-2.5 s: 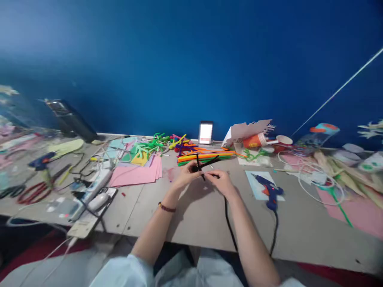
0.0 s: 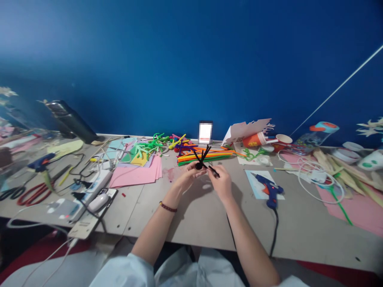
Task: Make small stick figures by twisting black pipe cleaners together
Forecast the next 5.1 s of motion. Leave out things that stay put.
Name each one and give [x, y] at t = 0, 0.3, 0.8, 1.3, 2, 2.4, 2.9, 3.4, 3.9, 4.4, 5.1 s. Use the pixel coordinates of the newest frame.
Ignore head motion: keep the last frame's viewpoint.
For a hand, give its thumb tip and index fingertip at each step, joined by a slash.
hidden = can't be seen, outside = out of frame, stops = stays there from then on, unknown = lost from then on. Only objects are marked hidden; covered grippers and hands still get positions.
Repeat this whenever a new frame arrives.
long black pipe cleaner: [228, 218] [209, 172] [209, 172] [209, 172] [221, 206] [219, 205] [221, 206] [220, 205] stops

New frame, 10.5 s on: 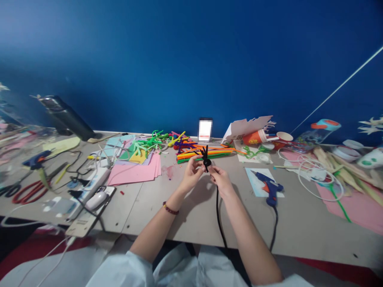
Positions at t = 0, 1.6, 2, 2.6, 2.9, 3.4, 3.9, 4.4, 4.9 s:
black pipe cleaner stick figure: [206, 160] [198, 159] [199, 158] [204, 162] [205, 163] [210, 160] [210, 160] [212, 159] [209, 161]
left hand: [206, 168]/[202, 158] [201, 163]/[196, 153] [201, 163]/[196, 155] [204, 167]/[199, 158] [205, 167]/[200, 159] [205, 167]/[202, 156] [205, 166]/[201, 166] [207, 168]/[208, 166] [208, 168]/[206, 166]

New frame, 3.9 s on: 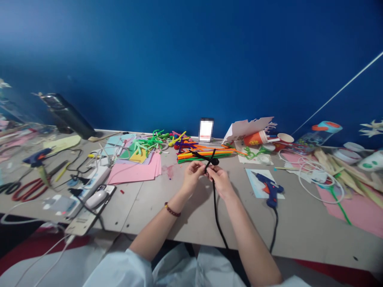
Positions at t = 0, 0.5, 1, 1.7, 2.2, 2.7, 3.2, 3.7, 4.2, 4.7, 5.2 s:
black pipe cleaner stick figure: [211, 160] [213, 159] [209, 161] [202, 160] stops
long black pipe cleaner: [215, 205] [218, 206] [222, 210] [223, 216] [223, 213] [226, 214] [224, 209] [221, 206] [221, 206] [228, 224] [228, 223]

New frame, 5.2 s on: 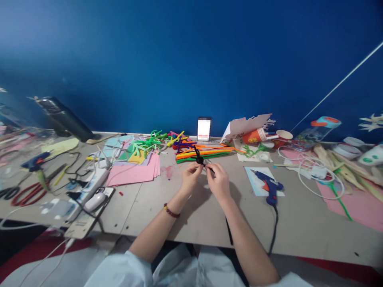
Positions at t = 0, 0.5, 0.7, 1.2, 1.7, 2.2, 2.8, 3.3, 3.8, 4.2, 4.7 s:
black pipe cleaner stick figure: [199, 159] [198, 158] [199, 157] [199, 157] [204, 162] [203, 167] [202, 167] [198, 169] [198, 172] [197, 170] [200, 170]
long black pipe cleaner: [227, 222] [225, 216] [224, 214] [229, 230] [230, 231] [225, 213] [212, 170] [211, 168] [212, 169] [212, 171] [228, 218]
left hand: [204, 166]/[204, 166] [204, 166]/[203, 165] [204, 166]/[203, 165] [204, 166]/[202, 165] [202, 169]/[202, 165] [201, 167]/[206, 167] [200, 170]/[203, 169] [198, 163]/[199, 161] [203, 168]/[203, 172] [203, 166]/[204, 162] [192, 159]/[204, 164]

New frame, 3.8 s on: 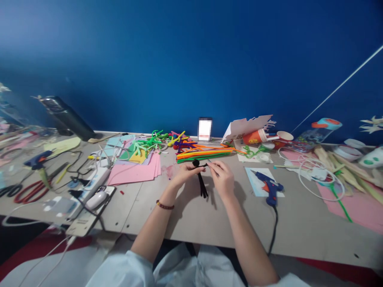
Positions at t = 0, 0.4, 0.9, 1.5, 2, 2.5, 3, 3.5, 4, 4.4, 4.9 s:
long black pipe cleaner: [212, 169] [212, 171] [228, 218] [214, 170] [212, 170] [212, 171] [212, 171] [212, 170] [213, 170] [214, 171] [229, 223]
left hand: [204, 168]/[203, 172] [204, 166]/[204, 162] [193, 159]/[205, 164] [207, 171]/[205, 166] [205, 166]/[203, 166] [203, 164]/[202, 165] [207, 170]/[204, 167] [204, 166]/[202, 165] stops

